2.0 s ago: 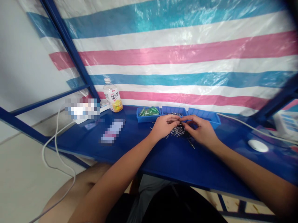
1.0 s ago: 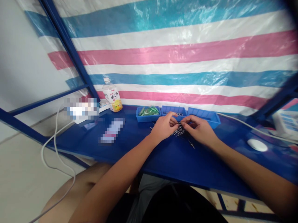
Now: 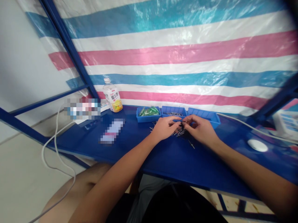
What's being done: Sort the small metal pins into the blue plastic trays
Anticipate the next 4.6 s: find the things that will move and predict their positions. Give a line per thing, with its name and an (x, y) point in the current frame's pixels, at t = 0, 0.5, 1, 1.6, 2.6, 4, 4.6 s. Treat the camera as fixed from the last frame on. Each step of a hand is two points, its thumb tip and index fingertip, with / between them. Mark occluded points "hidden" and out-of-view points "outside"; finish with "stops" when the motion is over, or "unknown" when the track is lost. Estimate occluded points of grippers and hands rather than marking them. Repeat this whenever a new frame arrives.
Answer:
left hand: (180, 124)/(182, 121) (178, 123)/(180, 119) (178, 126)/(178, 120) (179, 123)/(180, 115) (191, 147)/(195, 147) (179, 120)/(180, 117) (181, 123)/(183, 117)
right hand: (184, 124)/(184, 123) (181, 124)/(180, 123) (180, 124)/(180, 124) (180, 127)/(177, 128) (192, 112)/(189, 119) (182, 123)/(182, 121) (184, 123)/(185, 119)

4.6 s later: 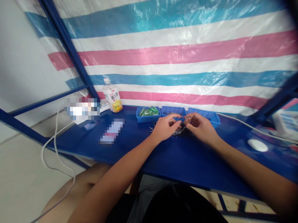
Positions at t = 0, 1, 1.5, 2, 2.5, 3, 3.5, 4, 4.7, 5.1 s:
pile of small metal pins: (178, 130) (178, 130) (178, 130) (178, 130) (177, 130) (171, 128) (171, 128) (177, 129) stops
left hand: (181, 123)/(183, 117) (176, 117)/(177, 111) (178, 122)/(177, 112) (181, 124)/(179, 111) (180, 127)/(182, 125) (184, 139)/(185, 134) (181, 136)/(183, 136) (178, 125)/(183, 120) (182, 122)/(181, 117) (183, 124)/(183, 120)
right hand: (184, 123)/(185, 119) (183, 123)/(181, 122) (181, 125)/(177, 123) (179, 127)/(178, 129) (185, 118)/(182, 121) (183, 118)/(182, 123) (183, 121)/(187, 128) (184, 122)/(181, 120) (184, 125)/(181, 117) (183, 123)/(182, 123)

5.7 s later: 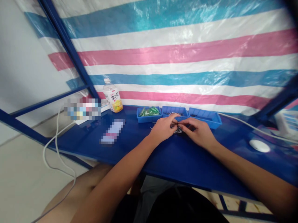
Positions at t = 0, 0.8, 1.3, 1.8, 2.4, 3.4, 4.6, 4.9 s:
left hand: (176, 127)/(181, 117) (180, 125)/(182, 117) (184, 125)/(186, 119) (180, 127)/(182, 111) (178, 120)/(177, 108) (177, 121)/(178, 112) (180, 126)/(184, 125) (180, 124)/(182, 121)
right hand: (181, 126)/(178, 123) (184, 125)/(181, 120) (184, 124)/(183, 122) (181, 125)/(180, 121) (188, 116)/(187, 118) (184, 134)/(180, 133) (183, 126)/(184, 123) (183, 124)/(184, 123)

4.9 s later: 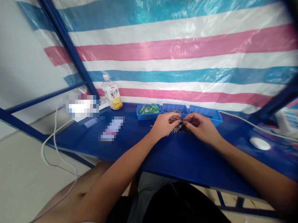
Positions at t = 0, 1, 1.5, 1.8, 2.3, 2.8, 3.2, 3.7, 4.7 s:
left hand: (180, 121)/(182, 119) (183, 121)/(183, 113) (180, 121)/(184, 118) (179, 122)/(177, 115) (178, 122)/(180, 117) (183, 123)/(182, 114) (182, 122)/(183, 116) (177, 123)/(180, 114) (179, 120)/(181, 113)

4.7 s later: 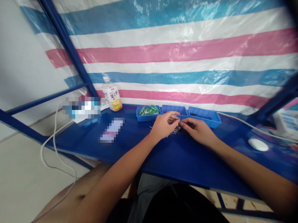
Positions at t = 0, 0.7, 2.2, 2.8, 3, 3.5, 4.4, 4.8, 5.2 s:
thin metal pin: (180, 121) (196, 110) hidden hidden hidden hidden hidden hidden hidden
left hand: (179, 121)/(181, 115) (183, 133)/(182, 125) (173, 121)/(177, 119) (178, 122)/(181, 120) (177, 122)/(177, 119) (175, 123)/(173, 119) (179, 126)/(179, 116) (176, 122)/(180, 121) (177, 124)/(174, 120)
right hand: (180, 124)/(179, 125) (195, 110)/(191, 115) (180, 126)/(177, 124) (182, 128)/(178, 125) (180, 129)/(176, 126) (181, 128)/(177, 124) (182, 128)/(179, 121) (181, 127)/(180, 126) (179, 129)/(176, 126)

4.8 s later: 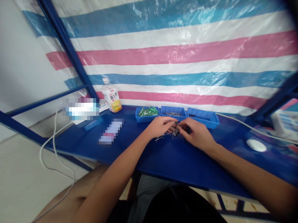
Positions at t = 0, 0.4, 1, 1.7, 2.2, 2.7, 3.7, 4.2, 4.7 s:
thin metal pin: hidden hidden (175, 122) (181, 112) hidden hidden hidden hidden hidden
left hand: (175, 124)/(179, 122) (175, 125)/(173, 121) (175, 125)/(172, 122) (168, 110)/(168, 107) (170, 112)/(170, 109) (173, 116)/(173, 112) (178, 124)/(171, 119) (178, 125)/(172, 118) (178, 125)/(175, 114)
right hand: (180, 129)/(179, 127) (178, 130)/(175, 127) (179, 129)/(175, 122) (182, 116)/(179, 123) (180, 129)/(179, 128) (183, 128)/(181, 127) (182, 124)/(181, 123) (180, 125)/(179, 124) (179, 124)/(177, 126)

